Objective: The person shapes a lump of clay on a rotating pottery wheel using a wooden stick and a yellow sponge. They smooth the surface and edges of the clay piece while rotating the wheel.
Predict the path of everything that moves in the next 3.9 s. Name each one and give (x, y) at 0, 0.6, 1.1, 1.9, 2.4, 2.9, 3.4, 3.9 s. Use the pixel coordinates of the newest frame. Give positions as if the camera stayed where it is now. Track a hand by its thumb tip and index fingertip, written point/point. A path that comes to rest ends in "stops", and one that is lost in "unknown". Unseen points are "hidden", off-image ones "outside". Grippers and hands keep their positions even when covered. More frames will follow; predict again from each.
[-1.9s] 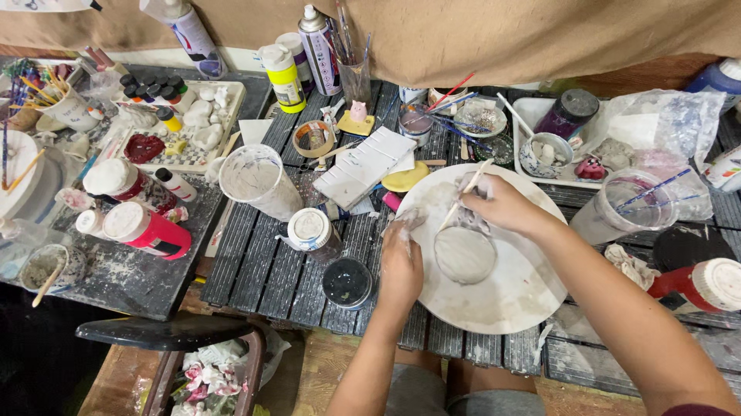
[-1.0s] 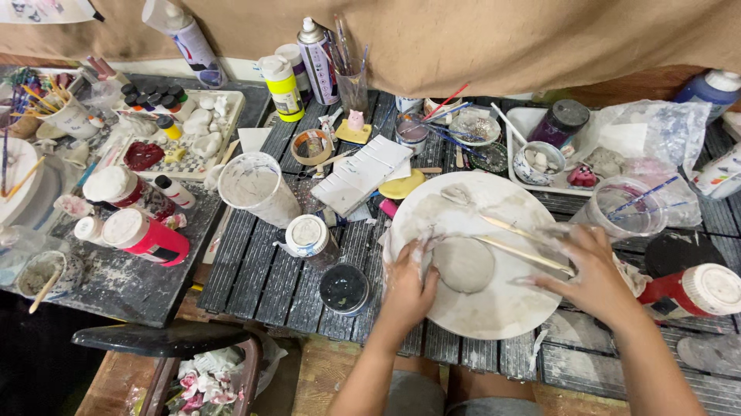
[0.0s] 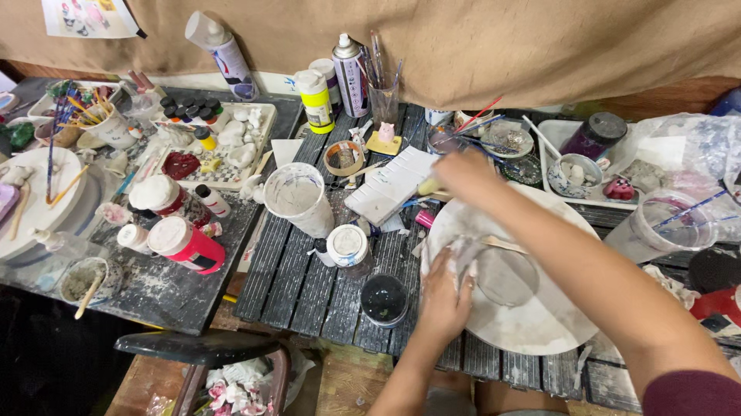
yellow sponge: (431, 185) (512, 239) (569, 283) (615, 290) (564, 253) (576, 244) (534, 269) (526, 267)
flat wooden sculpting tool: (504, 244) (504, 244) (504, 244) (504, 244) (504, 244) (534, 227) (520, 222) (520, 222)
thin pointed wooden stick: (575, 246) (575, 246) (575, 246) (575, 246) (568, 230) (564, 217) (551, 182) (551, 182)
white pottery wheel: (515, 267) (515, 267) (515, 267) (515, 267) (515, 267) (515, 267) (541, 272) (536, 269)
left hand: (468, 277)/(470, 242) (510, 277)/(469, 226) (543, 312)/(509, 256) (468, 281)/(465, 261) (481, 289)/(488, 259) (486, 273)/(486, 237) (470, 300)/(454, 268) (475, 308)/(459, 276)
right hand: (448, 182)/(448, 181) (547, 255)/(542, 245) (588, 305)/(570, 279) (605, 302)/(617, 270) (554, 259)/(553, 245) (567, 250)/(571, 231) (529, 278)/(519, 257) (530, 279)/(512, 257)

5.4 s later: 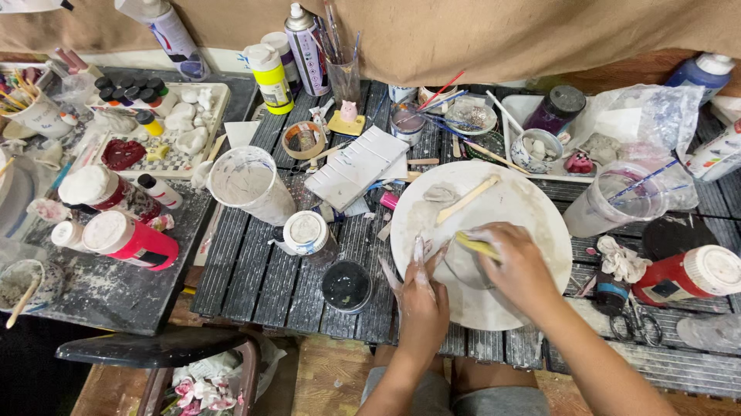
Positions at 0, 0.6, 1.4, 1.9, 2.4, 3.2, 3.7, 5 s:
yellow sponge: (476, 245) (473, 274) (479, 282) (470, 248) (480, 246) (453, 261) (467, 245) (461, 249)
left hand: (437, 282)/(425, 243) (432, 283)/(425, 241) (434, 282)/(413, 241) (433, 283)/(411, 240) (436, 281)/(417, 241) (431, 281)/(408, 240) (434, 284)/(412, 241) (441, 284)/(419, 243)
right hand: (478, 258)/(472, 241) (475, 281)/(465, 264) (478, 294)/(470, 276) (485, 265)/(474, 248) (484, 259)/(476, 239) (473, 271)/(460, 255) (480, 259)/(471, 249) (480, 263)/(475, 252)

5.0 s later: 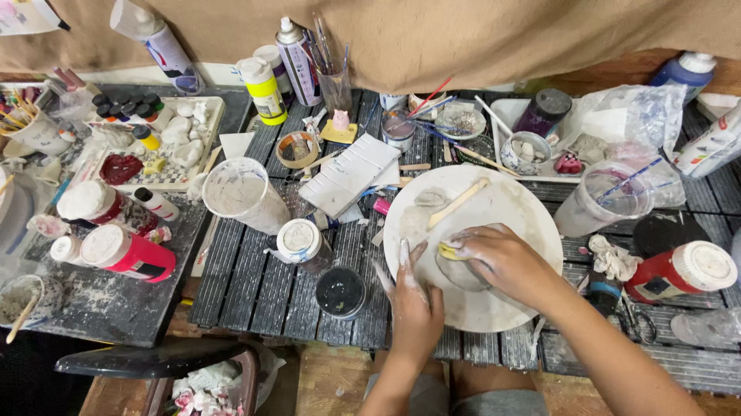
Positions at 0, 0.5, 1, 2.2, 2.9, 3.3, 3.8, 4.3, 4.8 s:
yellow sponge: (450, 251) (460, 250) (475, 240) (484, 252) (468, 283) (469, 284) (473, 283) (501, 276) (474, 284)
left hand: (431, 286)/(408, 246) (429, 268)/(421, 232) (421, 263)/(419, 236) (419, 266)/(415, 237) (418, 266)/(415, 233) (419, 269)/(416, 237) stops
right hand: (469, 264)/(463, 254) (474, 262)/(467, 250) (481, 252)/(473, 238) (505, 263)/(497, 245) (496, 304)/(479, 288) (495, 310)/(484, 299) (499, 308)/(482, 295) (515, 296)/(507, 282) (507, 304)/(491, 287)

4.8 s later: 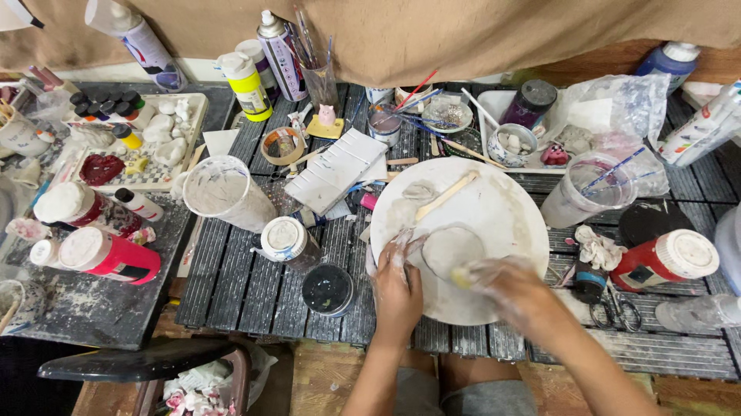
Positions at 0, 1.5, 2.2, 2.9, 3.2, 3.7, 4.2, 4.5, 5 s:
yellow sponge: (463, 277) (478, 265) (483, 245) (450, 266) (430, 246) (458, 243) (486, 268) (439, 247) (463, 276)
left hand: (409, 268)/(408, 234) (409, 268)/(406, 237) (407, 272)/(409, 241) (408, 271)/(396, 240) (409, 270)/(400, 239) (409, 269)/(396, 235) (403, 268)/(386, 235) (403, 267)/(392, 243) (405, 266)/(393, 240)
right hand: (496, 297)/(479, 280) (492, 284)/(482, 272) (499, 256)/(491, 241) (466, 278)/(457, 274) (438, 251)/(429, 243) (477, 257)/(467, 246) (501, 279)/(499, 274) (449, 255)/(443, 253) (484, 291)/(476, 281)

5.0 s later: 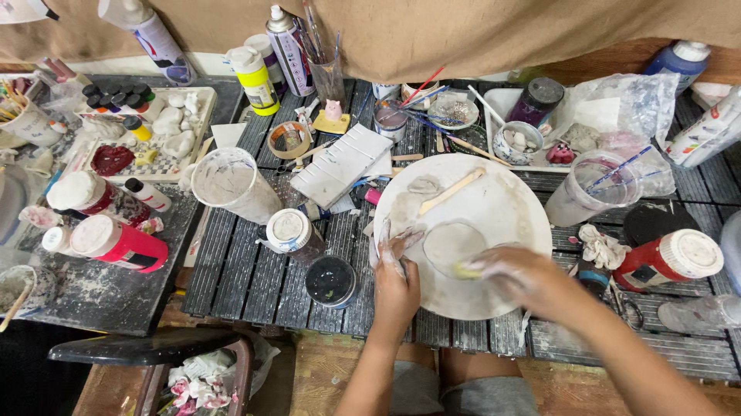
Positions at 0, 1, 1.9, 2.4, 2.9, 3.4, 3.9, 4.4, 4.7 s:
yellow sponge: (467, 270) (481, 269) (487, 268) (479, 267) (469, 259) (452, 238) (462, 250) (441, 259) (433, 254)
left hand: (409, 260)/(397, 233) (410, 259)/(394, 218) (415, 269)/(400, 236) (413, 269)/(407, 240) (413, 269)/(409, 240) (414, 272)/(396, 235) (411, 271)/(390, 233) stops
right hand: (487, 286)/(479, 276) (490, 279)/(491, 275) (502, 282)/(497, 270) (501, 288)/(490, 266) (489, 275)/(475, 264) (460, 245)/(455, 241) (486, 260)/(463, 252) (462, 258)/(444, 262) (455, 268)/(440, 260)

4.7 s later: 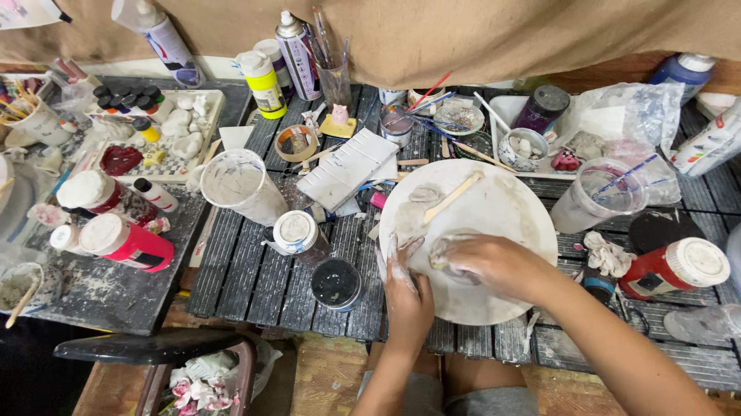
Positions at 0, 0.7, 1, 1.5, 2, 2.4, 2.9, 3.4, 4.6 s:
yellow sponge: (440, 259) (475, 249) (478, 244) (453, 244) (452, 241) (452, 240) (444, 250) (450, 245) (455, 226)
right hand: (462, 272)/(447, 264) (488, 262)/(470, 241) (478, 256)/(469, 235) (470, 250)/(449, 242) (465, 250)/(448, 243) (470, 250)/(452, 239) (468, 261)/(449, 249) (470, 253)/(452, 245) (466, 230)/(448, 222)

